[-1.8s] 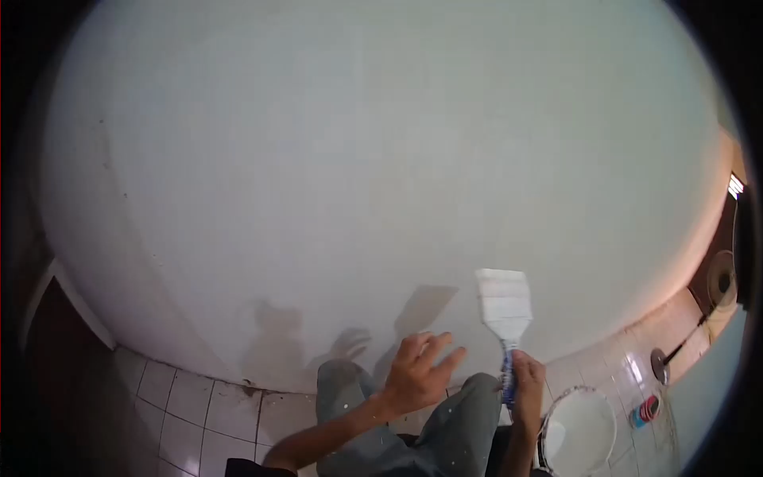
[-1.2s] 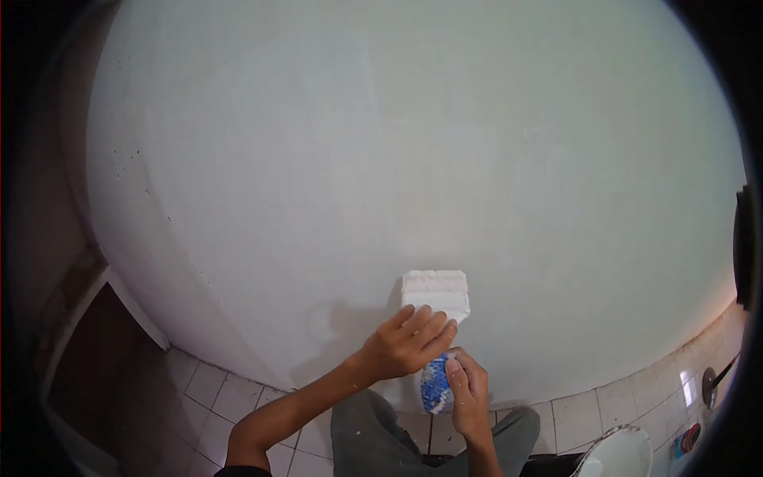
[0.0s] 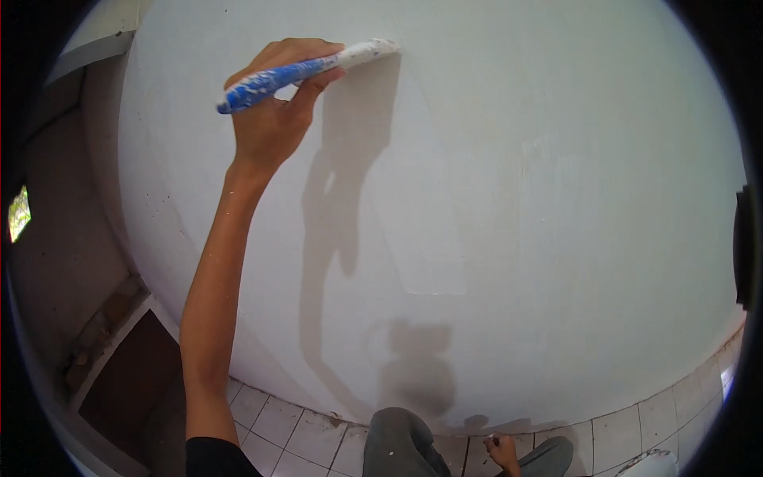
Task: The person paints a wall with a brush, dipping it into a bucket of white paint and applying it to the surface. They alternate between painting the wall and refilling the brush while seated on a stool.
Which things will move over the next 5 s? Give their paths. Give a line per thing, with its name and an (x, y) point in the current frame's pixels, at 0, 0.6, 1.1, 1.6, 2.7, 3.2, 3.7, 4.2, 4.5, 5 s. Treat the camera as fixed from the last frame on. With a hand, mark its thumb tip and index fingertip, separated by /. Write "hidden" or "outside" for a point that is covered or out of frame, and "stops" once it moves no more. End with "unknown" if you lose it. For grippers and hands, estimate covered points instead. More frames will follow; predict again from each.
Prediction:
wide paintbrush with blue handle: (324, 63) (300, 86) (305, 85) (318, 140) (420, 334) (414, 298) (438, 379) (398, 280) (445, 390) (442, 377)
left hand: (339, 68)/(340, 54) (320, 89)/(318, 75) (328, 89)/(328, 76) (345, 136)/(342, 123) (423, 335)/(429, 325) (407, 298)/(402, 288) (437, 381)/(442, 375) (403, 282)/(401, 267) (443, 395)/(449, 389) (438, 380)/(442, 372)

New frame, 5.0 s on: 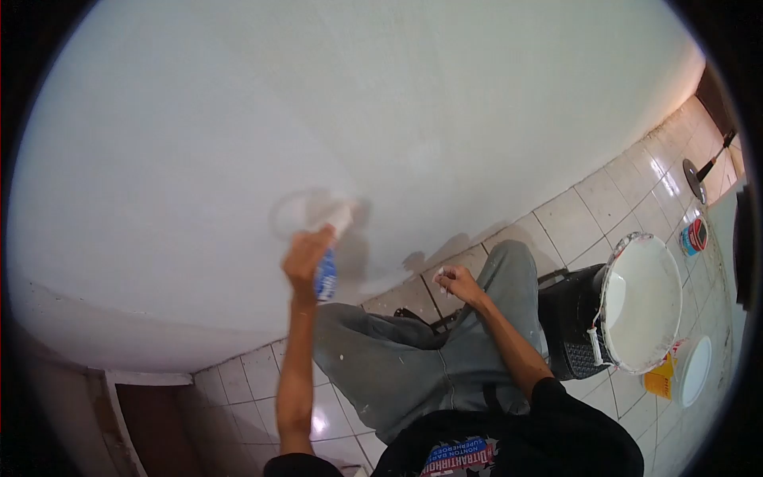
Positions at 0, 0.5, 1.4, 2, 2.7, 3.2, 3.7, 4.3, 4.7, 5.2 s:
wide paintbrush with blue handle: (333, 236) (242, 166) (404, 295) (396, 276) (366, 257) (400, 283) (398, 289) (396, 284) (360, 269) (369, 259)
left hand: (330, 243)/(328, 231) (244, 174)/(236, 153) (403, 300)/(408, 284) (393, 274)/(397, 278) (364, 262)/(372, 265) (398, 278)/(403, 284) (397, 286)/(402, 291) (389, 277)/(397, 285) (353, 264)/(364, 275) (366, 260)/(376, 268)
right hand: (438, 279)/(436, 282) (432, 278)/(430, 281) (405, 302)/(406, 312) (421, 294)/(428, 290) (427, 288)/(429, 286) (430, 282)/(432, 281) stops

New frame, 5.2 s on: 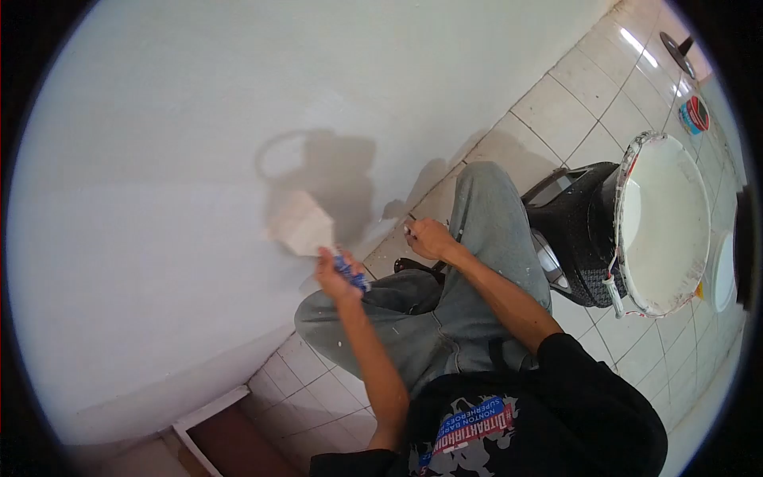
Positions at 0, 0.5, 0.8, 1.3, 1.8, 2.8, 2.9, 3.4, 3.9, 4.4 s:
wide paintbrush with blue handle: (322, 247) (307, 257) (111, 337) hidden hidden hidden hidden (231, 325) hidden (79, 369)
left hand: (319, 250)/(334, 253) (299, 252)/(316, 259) (97, 335)/(123, 327) unknown
right hand: (410, 237)/(410, 230) (404, 241)/(409, 235) (406, 251)/(412, 246) (416, 245)/(420, 239) (414, 251)/(418, 246) (417, 252)/(419, 247) (419, 252)/(421, 248) (420, 251)/(421, 246) (419, 257)/(422, 255) (423, 251)/(426, 248)

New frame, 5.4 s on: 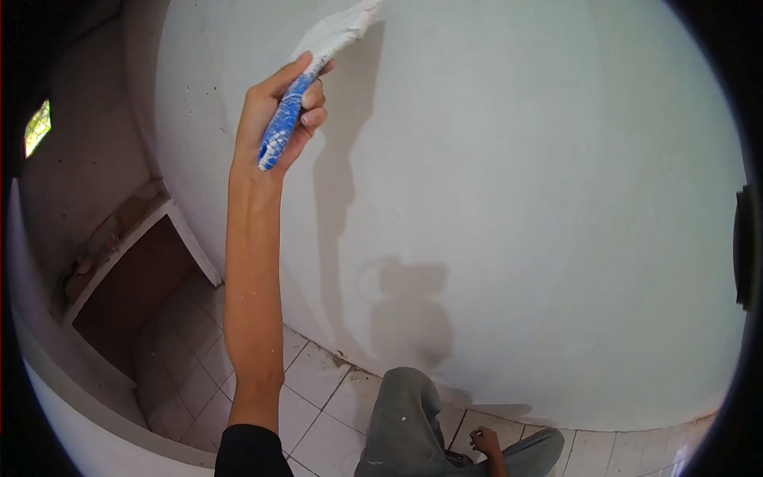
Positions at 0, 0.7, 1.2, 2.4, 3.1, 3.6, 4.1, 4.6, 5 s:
wide paintbrush with blue handle: (312, 67) (440, 376) (482, 366) (506, 286) outside (420, 86) (520, 135) (562, 196) (496, 312)
left hand: (304, 58)/(332, 68) (438, 373)/(442, 375) (471, 370)/(479, 368) (442, 373)/(447, 371) (442, 373)/(447, 371) (449, 375)/(453, 373) (455, 380)/(459, 378) (457, 379)/(462, 377) (461, 381)/(466, 378)
right hand: (471, 434)/(471, 435) (473, 409)/(475, 395) (485, 381)/(476, 362) (508, 298)/(493, 272) outside (421, 91)/(412, 75) (545, 163)/(518, 133) (561, 211)/(548, 190) (504, 329)/(493, 309)

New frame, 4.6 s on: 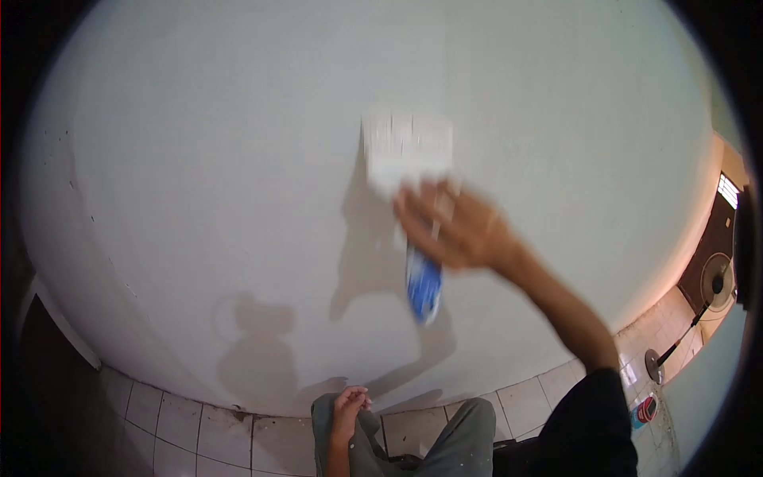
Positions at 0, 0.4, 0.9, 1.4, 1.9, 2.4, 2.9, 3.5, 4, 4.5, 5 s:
wide paintbrush with blue handle: (416, 209) (375, 327) (375, 298) (392, 378) (426, 107) (357, 375) outside (334, 344) outside (383, 361) (426, 420)
right hand: (417, 222)/(401, 206) (389, 340)/(371, 326) (374, 317)/(370, 310) (400, 391)/(383, 381) (425, 119)/(402, 99) (375, 386)/(361, 379) outside (345, 356)/(327, 351) outside (388, 374)/(375, 370) (407, 425)/(408, 416)

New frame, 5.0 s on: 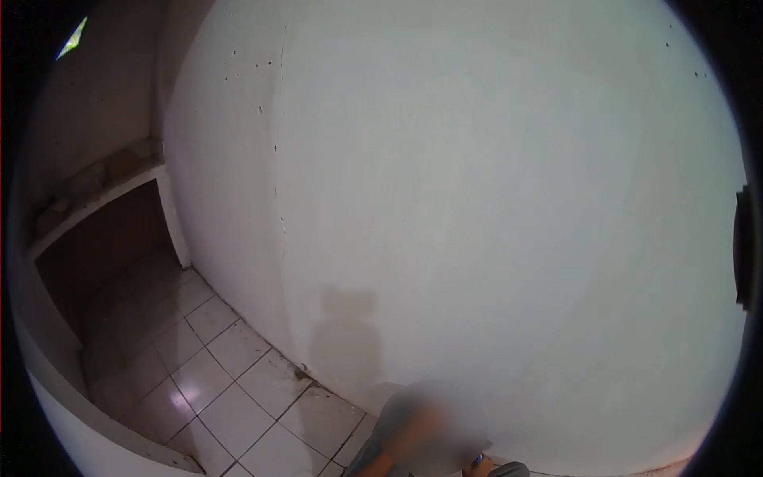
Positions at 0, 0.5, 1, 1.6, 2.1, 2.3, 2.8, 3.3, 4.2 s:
wide paintbrush with blue handle: (475, 460) (515, 475) outside hidden outside outside outside outside outside
left hand: (443, 417)/(447, 416) (456, 449)/(458, 446) outside outside/(478, 476) stops
right hand: (458, 457)/(463, 449) (458, 467)/(461, 462) outside unknown

